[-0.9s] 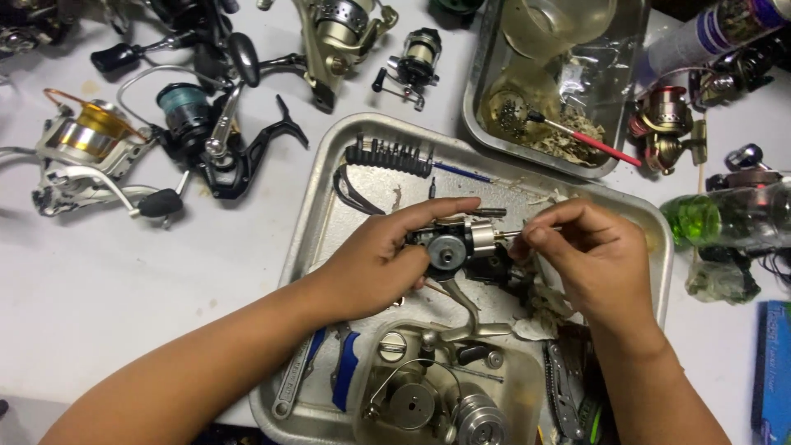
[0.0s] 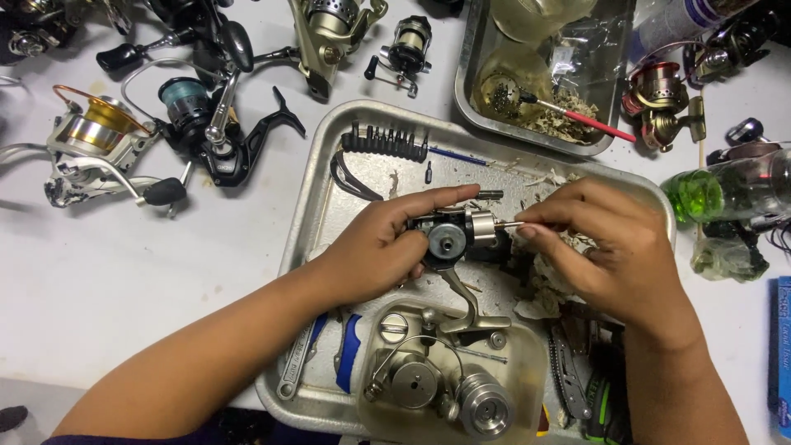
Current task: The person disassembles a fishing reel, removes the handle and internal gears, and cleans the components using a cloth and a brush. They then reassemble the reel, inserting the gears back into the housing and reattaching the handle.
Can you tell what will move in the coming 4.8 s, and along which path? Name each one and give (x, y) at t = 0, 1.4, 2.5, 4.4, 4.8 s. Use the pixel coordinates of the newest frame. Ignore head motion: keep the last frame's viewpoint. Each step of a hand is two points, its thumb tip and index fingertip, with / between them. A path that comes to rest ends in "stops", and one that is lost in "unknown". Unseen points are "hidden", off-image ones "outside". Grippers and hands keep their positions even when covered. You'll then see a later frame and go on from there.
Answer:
open fishing reel body with gear and shaft: (460, 240) (460, 244) (465, 250) (485, 249) (460, 198)
left hand: (425, 238)/(478, 190) (428, 243)/(485, 196) (427, 252)/(475, 186) (486, 246)/(507, 211) (474, 196)/(477, 152)
right hand: (520, 232)/(521, 224) (518, 237)/(515, 227) (518, 253)/(517, 239) (507, 195)/(514, 213) unknown

